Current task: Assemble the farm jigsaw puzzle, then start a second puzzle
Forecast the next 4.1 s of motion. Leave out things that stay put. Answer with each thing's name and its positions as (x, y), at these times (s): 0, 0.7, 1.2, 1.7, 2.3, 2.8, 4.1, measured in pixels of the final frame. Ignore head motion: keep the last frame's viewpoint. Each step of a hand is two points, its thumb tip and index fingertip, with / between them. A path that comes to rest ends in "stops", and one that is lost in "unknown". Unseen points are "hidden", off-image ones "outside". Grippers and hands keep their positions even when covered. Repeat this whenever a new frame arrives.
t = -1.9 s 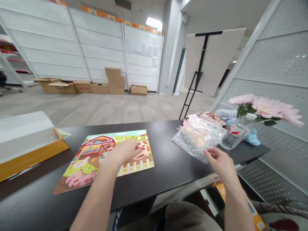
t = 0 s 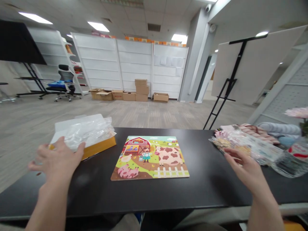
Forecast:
clear plastic puzzle-piece bag: (243, 145) (249, 149) (256, 162) (248, 159) hidden (172, 142) (171, 148)
bunch of jigsaw pieces: (235, 148) (232, 152) (212, 157) (216, 155) (194, 150) (155, 139) (174, 144)
left hand: (85, 141)/(67, 137) (114, 135)/(107, 127) (156, 142)/(155, 136) (187, 156)/(185, 150) (182, 140)/(191, 138) (156, 139)/(154, 132) (162, 141)/(156, 132)
right hand: (224, 155)/(223, 151) (242, 164)/(240, 162) (215, 167)/(212, 165) (231, 158)/(230, 153) (218, 160)/(215, 145) (203, 147)/(198, 142) (177, 148)/(178, 142)

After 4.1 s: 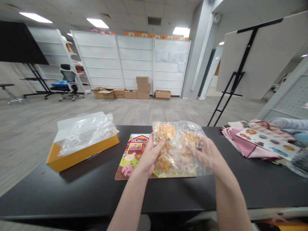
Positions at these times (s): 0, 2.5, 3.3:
clear plastic puzzle-piece bag: (181, 148) (195, 160) (176, 142)
bunch of jigsaw pieces: (180, 142) (185, 146) (192, 139)
bunch of jigsaw pieces: (166, 162) (174, 170) (163, 152)
left hand: (167, 139)/(160, 129) (176, 142)/(178, 137) (159, 134)/(157, 131)

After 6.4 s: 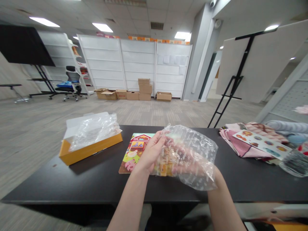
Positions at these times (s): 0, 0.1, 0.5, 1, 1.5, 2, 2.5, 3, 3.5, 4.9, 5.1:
clear plastic puzzle-piece bag: (187, 156) (188, 155) (195, 145) (196, 149) (193, 149) (148, 122) (144, 120) (149, 127) hidden (91, 122) (90, 128)
bunch of jigsaw pieces: hidden (177, 153) (181, 145) (181, 144) (181, 144) (182, 139) (147, 150) (146, 152) stops
bunch of jigsaw pieces: (166, 168) (166, 168) (169, 159) stops
left hand: (169, 135)/(170, 132) (170, 136)/(171, 133) (173, 140)/(169, 133) (175, 139)/(174, 137) (166, 132)/(169, 137) (128, 128)/(130, 128) (123, 125)/(123, 125) (133, 128)/(134, 129) unknown

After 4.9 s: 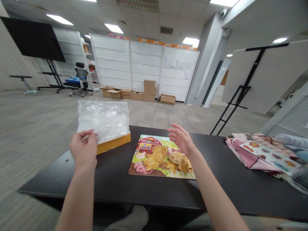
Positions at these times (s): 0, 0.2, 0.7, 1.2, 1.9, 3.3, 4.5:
clear plastic puzzle-piece bag: (103, 121) (101, 127) (101, 128) (100, 127) (101, 130) stops
left hand: (97, 132)/(91, 132) (93, 134)/(91, 135) (114, 139)/(111, 143) (116, 138)/(113, 139) (156, 167)/(158, 152) (183, 161)/(180, 160) (180, 153)/(179, 147)
right hand: (175, 130)/(172, 125) (175, 130)/(171, 127) (176, 129)/(171, 129) (173, 131)/(170, 131) (175, 131)/(174, 132) (190, 158)/(187, 158) (186, 153)/(186, 149)

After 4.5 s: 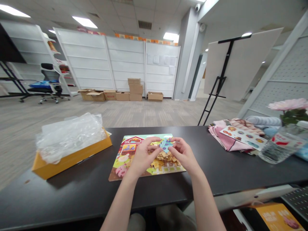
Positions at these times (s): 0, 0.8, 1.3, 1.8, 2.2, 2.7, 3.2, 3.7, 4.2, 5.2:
bunch of jigsaw pieces: (136, 159) (136, 159) (136, 159) (136, 159) (136, 159) (137, 158) (136, 157) (140, 156) (146, 148) (157, 144)
blue corner jigsaw piece: (166, 144) (158, 149) (140, 155) (116, 173) stops
left hand: (162, 148)/(162, 142) (157, 158)/(158, 143) (137, 163)/(138, 149) (113, 179)/(117, 166) (116, 176)/(119, 158) (131, 166)/(135, 157) (132, 165)/(136, 156) (133, 157)/(134, 151) (140, 140)/(145, 140) unknown
right hand: (168, 147)/(169, 143) (162, 146)/(162, 145) (155, 147)/(154, 148) (154, 148)/(153, 149) (153, 144)/(151, 144) (136, 158)/(141, 145) (136, 162)/(140, 146) (140, 159)/(142, 140) (148, 151)/(142, 139) (153, 145)/(152, 139)

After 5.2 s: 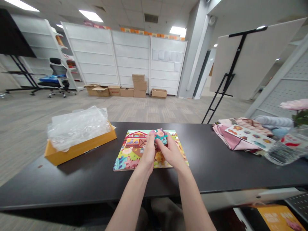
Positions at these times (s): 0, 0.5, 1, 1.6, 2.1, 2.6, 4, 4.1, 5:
bunch of jigsaw pieces: (160, 138) (197, 142) (197, 145) (199, 145) (203, 146) (204, 149) stops
bunch of jigsaw pieces: (169, 152) (169, 152) (169, 152) (169, 152) (169, 152) (162, 151) (158, 143) (158, 143) (180, 140)
right hand: (156, 139)/(156, 134) (196, 139)/(200, 135) (195, 140)/(199, 136) (201, 143)/(202, 140) (210, 147)/(208, 139) (165, 143)/(165, 142) (159, 135)/(159, 133) (159, 135)/(158, 133) (183, 135)/(183, 134)

